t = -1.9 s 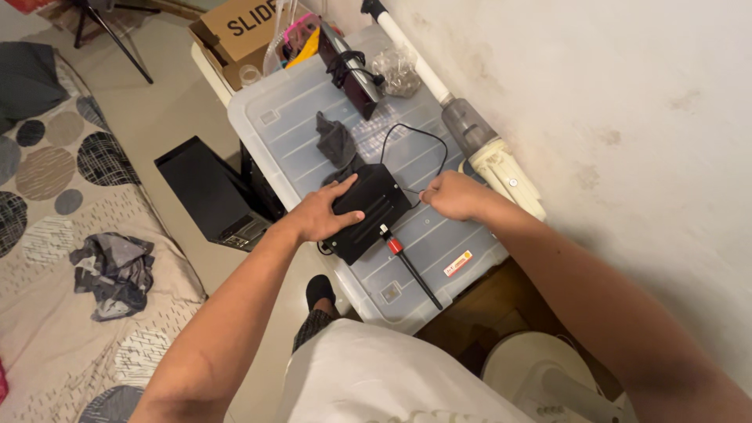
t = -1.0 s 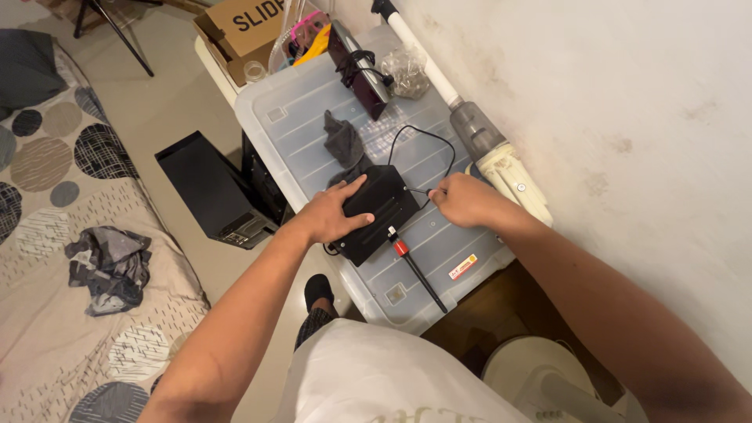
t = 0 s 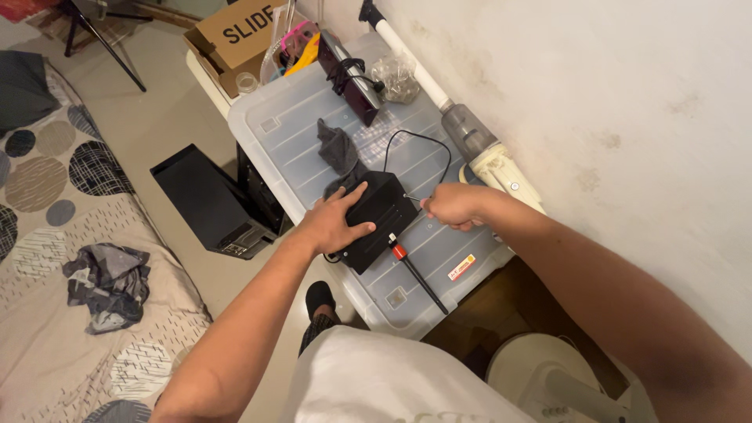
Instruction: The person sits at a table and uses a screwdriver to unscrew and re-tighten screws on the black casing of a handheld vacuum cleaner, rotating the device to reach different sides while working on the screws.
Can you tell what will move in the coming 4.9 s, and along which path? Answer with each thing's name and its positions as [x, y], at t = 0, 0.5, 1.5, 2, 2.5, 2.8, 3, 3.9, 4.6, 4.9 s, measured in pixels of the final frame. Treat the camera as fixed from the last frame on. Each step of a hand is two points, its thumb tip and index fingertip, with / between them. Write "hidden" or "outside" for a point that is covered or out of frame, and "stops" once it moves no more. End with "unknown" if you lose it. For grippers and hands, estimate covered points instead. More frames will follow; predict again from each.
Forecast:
small black-handled screwdriver: [429, 204] [429, 204] [434, 211] [436, 218] [436, 219] [438, 224] stops
left hand: [373, 231]/[364, 183] [373, 234]/[363, 180] [380, 244]/[371, 185] [381, 247]/[375, 186] stops
right hand: [421, 204]/[435, 219] [429, 205]/[442, 220] [431, 207]/[449, 223] [438, 228]/[443, 228] [435, 225]/[447, 235] [437, 227]/[439, 239] [432, 226]/[443, 239] [431, 225]/[434, 239] [433, 226]/[433, 243] [437, 232]/[446, 240]

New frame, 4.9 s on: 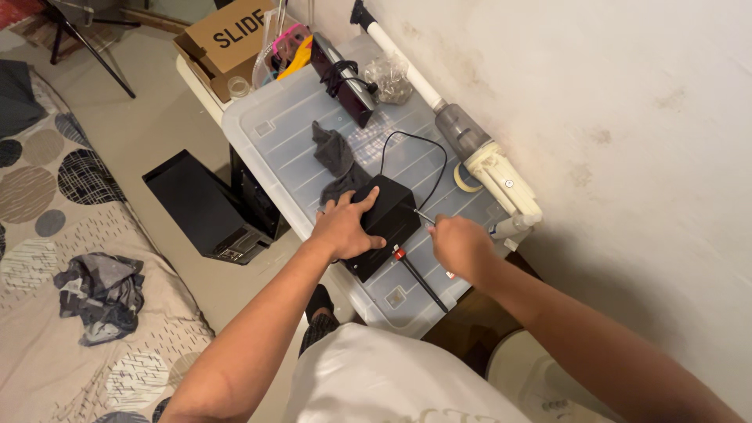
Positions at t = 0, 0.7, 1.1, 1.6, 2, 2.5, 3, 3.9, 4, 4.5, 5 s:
right hand: [435, 230]/[444, 238] [435, 237]/[430, 240] [440, 236]/[446, 240] [431, 234]/[441, 241] [429, 233]/[425, 242] [436, 232]/[441, 246] [434, 235]/[440, 245] [437, 233]/[442, 241] [442, 226]/[441, 248] [437, 229]/[435, 243] [436, 238]/[442, 236]

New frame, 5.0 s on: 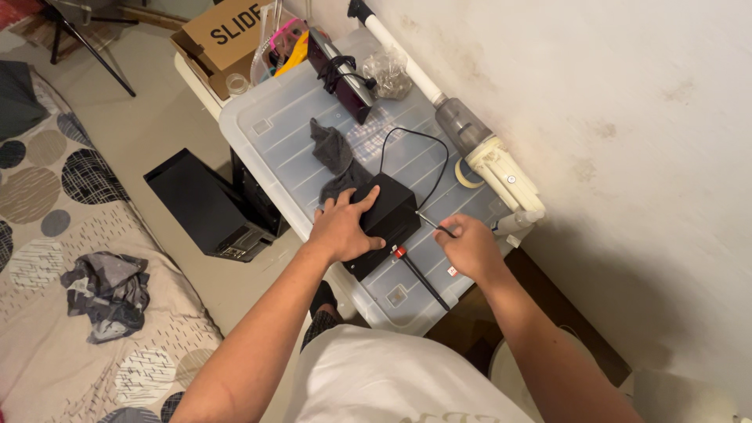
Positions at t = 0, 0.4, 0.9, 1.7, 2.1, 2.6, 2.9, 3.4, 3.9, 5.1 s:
small black-handled screwdriver: [442, 229] [442, 231] [452, 234] [460, 254] [478, 231] [474, 230] [451, 221] [412, 266] stops
left hand: [381, 250]/[377, 188] [380, 251]/[377, 189] [381, 250]/[376, 188] [378, 246]/[368, 185] [378, 246]/[368, 186] [378, 247]/[367, 186] [378, 247]/[367, 186] [374, 243]/[362, 185] [375, 244]/[364, 184] [382, 246]/[369, 186]
right hand: [439, 235]/[445, 232] [438, 232]/[442, 235] [450, 234]/[452, 236] [460, 260]/[459, 259] [463, 232]/[474, 230] [467, 224]/[471, 222] [438, 213]/[440, 216] [412, 270]/[415, 282] [416, 273]/[422, 291] [409, 271]/[417, 284]

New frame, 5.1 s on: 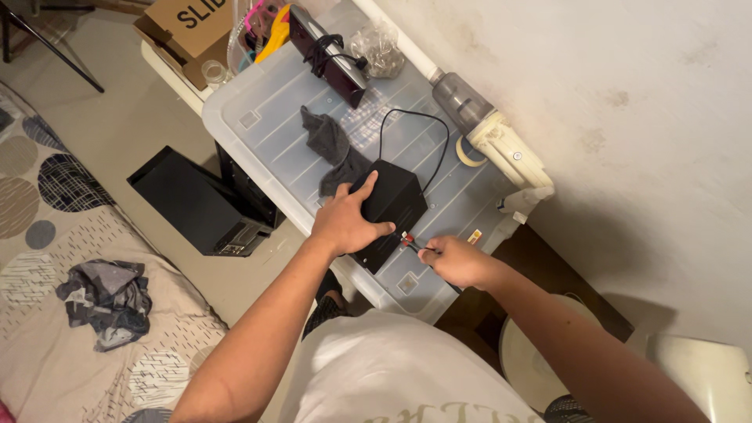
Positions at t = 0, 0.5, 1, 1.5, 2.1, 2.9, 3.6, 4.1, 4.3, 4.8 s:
small black-handled screwdriver: [422, 250] [424, 254] [426, 253] [427, 249] [425, 253] [423, 254] [417, 249] [409, 245] [407, 243] [407, 238]
right hand: [420, 254]/[428, 266] [427, 252]/[421, 265] [432, 251]/[425, 264] [425, 254]/[427, 260] [423, 260]/[439, 264] [429, 256]/[430, 270] [424, 250]/[415, 260] [407, 244]/[408, 258] [408, 246]/[422, 263] [405, 247]/[414, 262]

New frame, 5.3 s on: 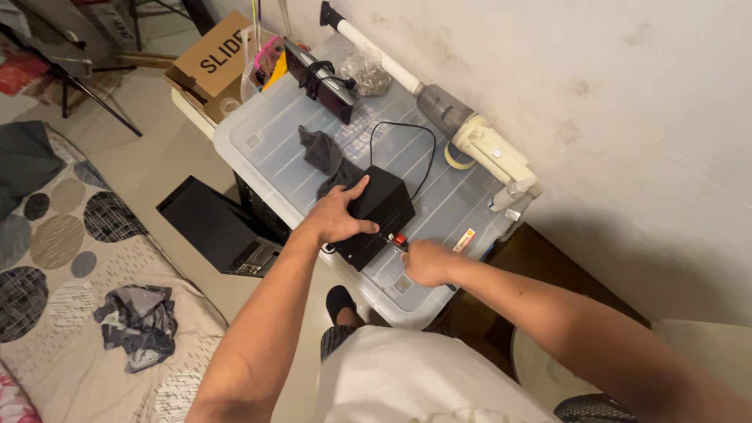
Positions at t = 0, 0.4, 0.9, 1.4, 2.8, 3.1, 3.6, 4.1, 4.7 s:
right hand: [403, 256]/[417, 266] [406, 254]/[421, 264] [411, 254]/[414, 264] [408, 252]/[423, 264] [420, 245]/[424, 267] [415, 257]/[426, 259] stops

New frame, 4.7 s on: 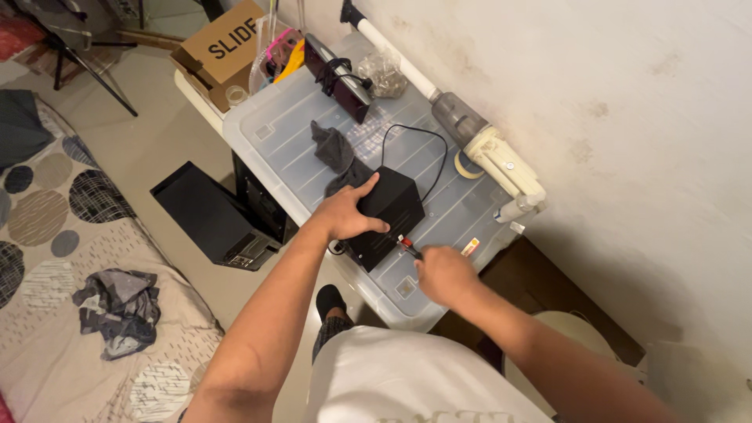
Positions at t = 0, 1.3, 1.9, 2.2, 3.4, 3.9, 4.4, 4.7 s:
right hand: [417, 261]/[428, 264] [421, 256]/[430, 270] [419, 250]/[433, 266] [419, 260]/[431, 265] [419, 253]/[435, 261] [418, 247]/[428, 262] [422, 253]/[436, 264] [419, 245]/[427, 255]

